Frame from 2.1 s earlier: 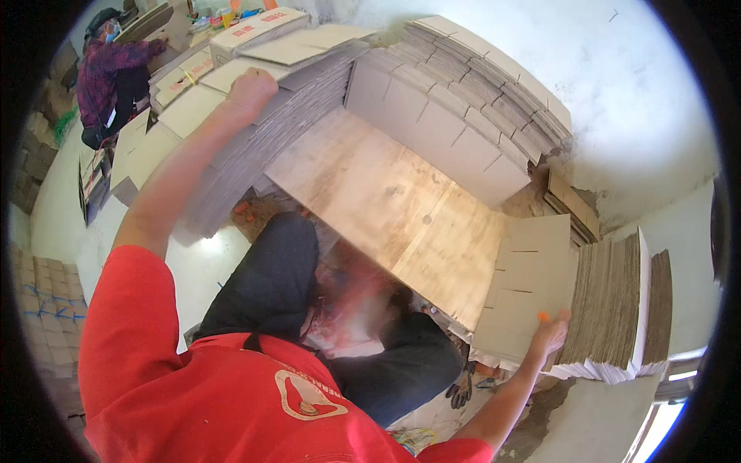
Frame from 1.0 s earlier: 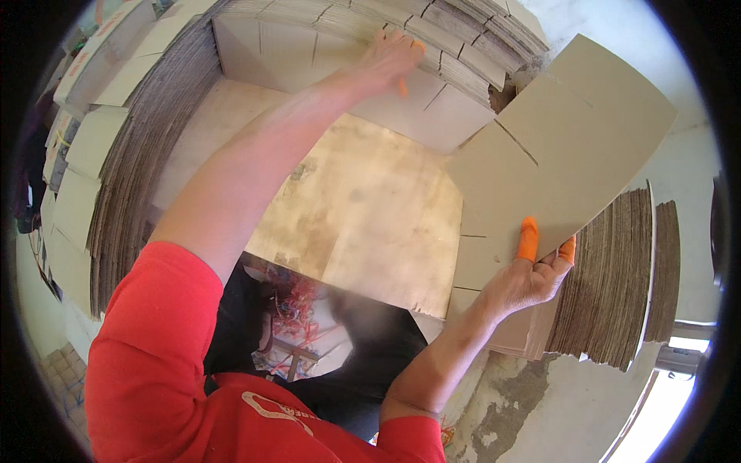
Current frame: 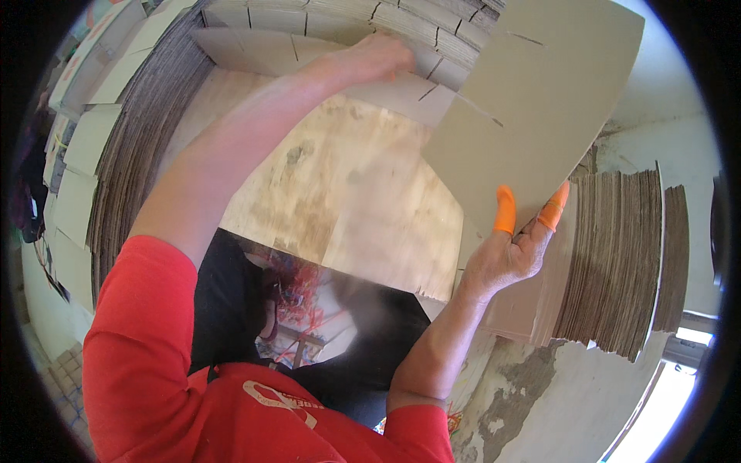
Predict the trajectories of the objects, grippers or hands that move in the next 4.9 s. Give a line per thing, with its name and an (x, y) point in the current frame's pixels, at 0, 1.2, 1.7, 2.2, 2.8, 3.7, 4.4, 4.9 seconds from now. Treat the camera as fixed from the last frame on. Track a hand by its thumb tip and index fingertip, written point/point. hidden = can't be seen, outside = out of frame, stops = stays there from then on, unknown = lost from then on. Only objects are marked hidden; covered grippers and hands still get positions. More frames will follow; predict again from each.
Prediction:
short slotted cardboard sheet: (535, 104) (508, 98) (506, 107) (477, 101) (484, 124) (445, 244) (443, 245) (441, 304)
long slotted cardboard strip: (324, 64) (371, 142) (353, 209) (336, 212) (345, 224) (330, 200) (323, 191) (298, 181)
long slotted cardboard strip: (330, 29) (330, 29) (326, 43) (309, 56) (338, 117) (317, 161) (289, 162) (251, 152)
short slotted cardboard sheet: (521, 295) (521, 295) (521, 295) (521, 295) (521, 295) (510, 255) (591, 209) (450, 180)
left hand: (392, 69)/(398, 69) (438, 145)/(439, 116) (400, 47)/(415, 36) (405, 62)/(416, 58) (427, 99)/(435, 90) (270, 204)/(280, 186) (323, 192)/(340, 162) (338, 189)/(346, 176)
right hand: (508, 191)/(565, 183) (483, 211)/(523, 178) (458, 228)/(507, 216) (449, 227)/(493, 207) (468, 276)/(494, 235) (530, 287)/(547, 284) (611, 302)/(642, 284) (526, 252)/(562, 206)

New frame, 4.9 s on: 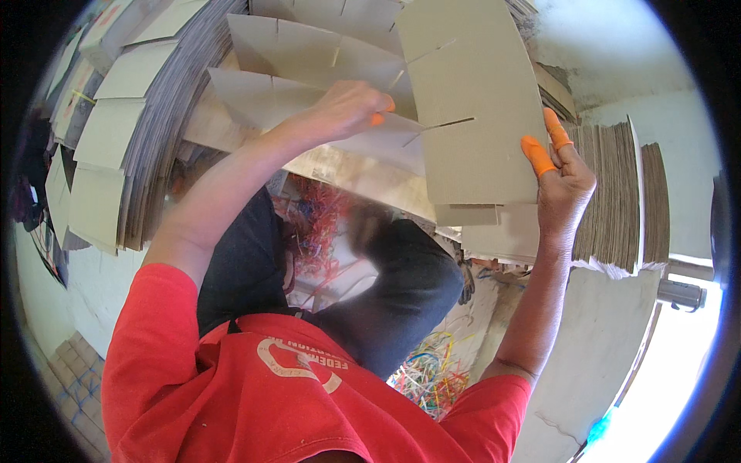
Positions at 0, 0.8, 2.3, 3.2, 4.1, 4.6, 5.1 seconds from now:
short slotted cardboard sheet: (465, 214) (464, 208) (473, 150) (471, 171) (466, 216) stops
long slotted cardboard strip: (330, 125) (319, 118) (369, 136) (367, 136) (318, 139) stops
long slotted cardboard strip: (342, 64) (331, 60) (376, 94) (371, 87) (322, 74) (302, 66) (297, 63)
short slotted cardboard sheet: (475, 98) (444, 92) (415, 133) (416, 141) (415, 205) stops
short slotted cardboard sheet: (504, 235) (504, 235) (504, 235) (517, 189) (447, 74) (391, 67) (372, 75)
left hand: (377, 119)/(384, 109) (379, 117)/(387, 109) (380, 66)/(400, 58) (328, 103)/(342, 73) (321, 117)/(325, 107) (328, 114)/(329, 106) (330, 111)/(332, 105)
right hand: (531, 147)/(550, 115) (496, 123)/(507, 89) (446, 172)/(436, 151) (536, 217)/(546, 217) (530, 94)/(548, 60) (466, 63)/(482, 31) (436, 71)/(448, 38)

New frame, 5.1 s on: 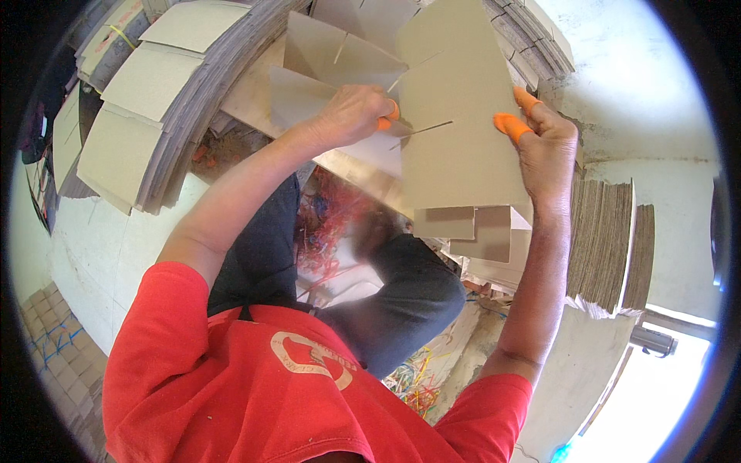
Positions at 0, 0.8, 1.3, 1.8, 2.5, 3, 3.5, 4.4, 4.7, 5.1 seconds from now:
short slotted cardboard sheet: (489, 237) (501, 199) (499, 205) (496, 205) (451, 214) (446, 215) (487, 182) (486, 231) hidden hidden
long slotted cardboard strip: (370, 147) (380, 143) (407, 157) (407, 153) (325, 127) (325, 130) (393, 134) (415, 136) (496, 41) outside
long slotted cardboard strip: (373, 69) (417, 96) (424, 108) (422, 107) (316, 45) (308, 40) (384, 71) (428, 126) hidden hidden
short slotted cardboard sheet: (443, 223) (459, 148) (455, 171) (455, 172) (395, 191) (396, 192) (450, 149) (445, 168) hidden hidden
short slotted cardboard sheet: (457, 110) (410, 151) (404, 142) (405, 141) hidden hidden (393, 106) (414, 107) hidden hidden
short slotted cardboard sheet: (504, 266) (504, 266) (527, 228) (606, 210) (335, 59) (286, 60) (309, 104) (415, 60) hidden hidden
short slotted cardboard sheet: hidden hidden hidden (536, 234) (536, 234) (536, 234) (536, 234) (536, 234) (536, 234) (510, 222)
left hand: (385, 122)/(389, 116) (383, 120)/(387, 114) (373, 124)/(386, 107) (334, 99)/(342, 78) (321, 94)/(325, 85) (324, 94)/(328, 84) (329, 89)/(332, 80) (376, 69)/(391, 59) outside (180, 1)/outside
right hand: (499, 118)/(514, 91) (418, 145)/(423, 132) (531, 248)/(547, 245) (581, 250)/(593, 259) (449, 101)/(483, 53) (422, 97)/(447, 50) (348, 139)/(354, 120) (451, 168)/(458, 157) (555, 207)/(586, 196) (524, 254)/(541, 249)

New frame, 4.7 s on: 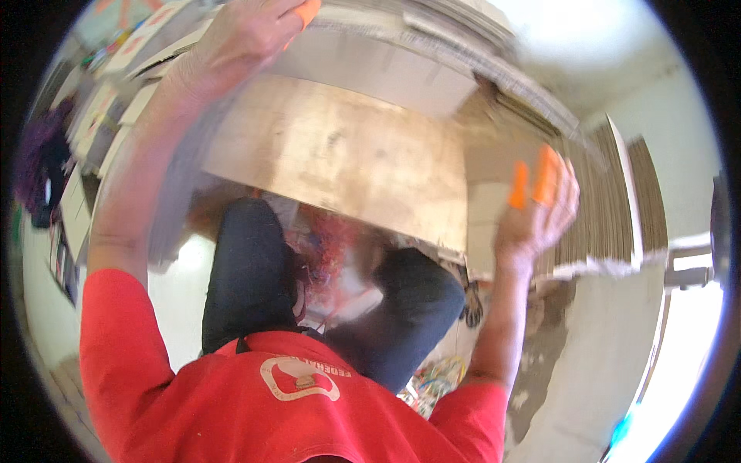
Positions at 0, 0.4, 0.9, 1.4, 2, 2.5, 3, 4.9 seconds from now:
long slotted cardboard strip: (411, 35) (174, 16) (203, 39) stops
short slotted cardboard sheet: (492, 208) (501, 209) (516, 203) (553, 133) (522, 98) (512, 93) (510, 95) (461, 86)
long slotted cardboard strip: (370, 69) (370, 69) (370, 69) (370, 69) (370, 69) (355, 64) (358, 64) (358, 111)
left hand: (280, 27)/(301, 7) (142, 85)/(145, 71) (169, 122)/(165, 110) (320, 78)/(319, 54) (399, 56)/(411, 47) (402, 62)/(404, 58) (404, 65)/(413, 61) (431, 119)/(433, 116)
right hand: (517, 170)/(542, 144) (524, 236)/(541, 226) (539, 227)/(552, 234) (558, 175)/(565, 178) (514, 145)/(547, 134) (510, 142)/(538, 128) (507, 140)/(540, 127) (472, 143)/(486, 113)

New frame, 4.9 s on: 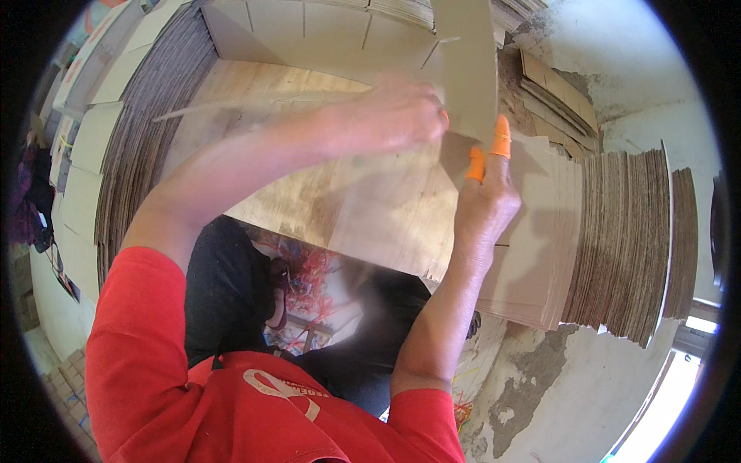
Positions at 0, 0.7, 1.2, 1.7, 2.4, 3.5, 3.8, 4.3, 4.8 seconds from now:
short slotted cardboard sheet: (469, 75) (491, 70) (480, 68) (477, 77) (462, 128) (442, 223) (436, 285) (456, 281) (460, 282)
long slotted cardboard strip: (324, 110) (365, 153) (351, 171) (348, 178) (335, 232) (321, 200) (300, 192) stops
long slotted cardboard strip: (330, 41) (329, 34) (325, 33) (310, 35) (303, 97) (305, 149) (293, 142) (280, 135) (275, 133)
short slotted cardboard sheet: (527, 243) (527, 243) (527, 243) (527, 243) (527, 243) (617, 197) (488, 193) (441, 166) (419, 177)
left hand: (420, 126)/(424, 121) (388, 33)/(404, 15) (391, 32)/(404, 28) (405, 47)/(417, 46) (412, 100)/(423, 94) (286, 201)/(297, 166) (316, 187)/(321, 171) (325, 187)/(328, 175) (331, 187)/(333, 176)
right hand: (480, 162)/(505, 121) (468, 167)/(497, 145) (470, 173)/(499, 144) (483, 206)/(507, 155) (475, 240)/(496, 201) (614, 271)/(637, 273) (560, 263)/(614, 208) (504, 236)/(550, 170) (480, 232)/(508, 158)

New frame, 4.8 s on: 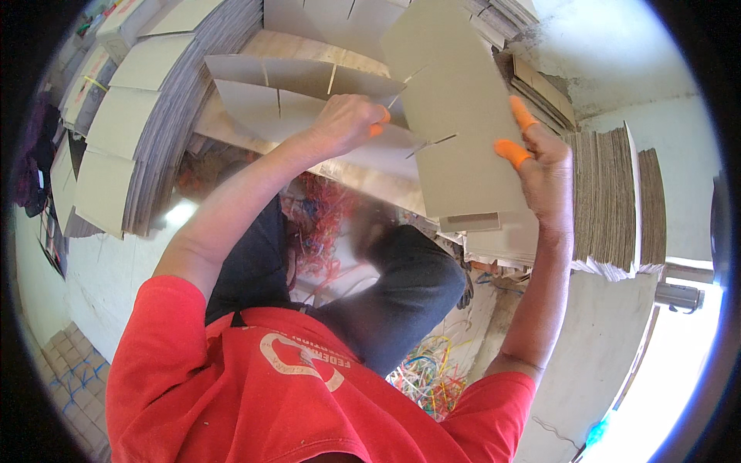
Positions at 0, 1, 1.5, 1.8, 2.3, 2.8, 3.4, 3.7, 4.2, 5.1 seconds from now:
short slotted cardboard sheet: (469, 222) (461, 218) (461, 215) (462, 216) (476, 168) (478, 164) (479, 202) (481, 200) (482, 194) (470, 144)
long slotted cardboard strip: (342, 133) (343, 126) (336, 133) (338, 132) (380, 141) (369, 137) (336, 135) (334, 138) (334, 140) (349, 123)
long slotted cardboard strip: (342, 81) (344, 81) (346, 89) (349, 88) (380, 92) (373, 87) (335, 72) (327, 70) (312, 67) (329, 71)
short slotted cardboard sheet: (457, 113) (424, 119) (429, 124) (432, 123) (426, 147) (424, 139) (428, 197) (430, 193) (431, 194) (417, 103)
short slotted cardboard sheet: (504, 241) (504, 241) (504, 241) (504, 241) (504, 241) (528, 189) (427, 82) (402, 69) (378, 78) (360, 92)
left hand: (378, 130)/(380, 121) (362, 58)/(366, 49) (357, 73)/(352, 65) (357, 72)/(354, 62) (360, 62)/(363, 32) (301, 106)/(308, 79) (334, 119)/(339, 105) stops
right hand: (497, 148)/(512, 103) (455, 159)/(467, 117) (461, 155)/(467, 114) (465, 153)/(466, 127) (538, 184)/(554, 170) (548, 223)/(560, 225) (496, 114)/(520, 78) (484, 101)/(507, 63) (443, 99)/(456, 62) (397, 137)/(397, 101)

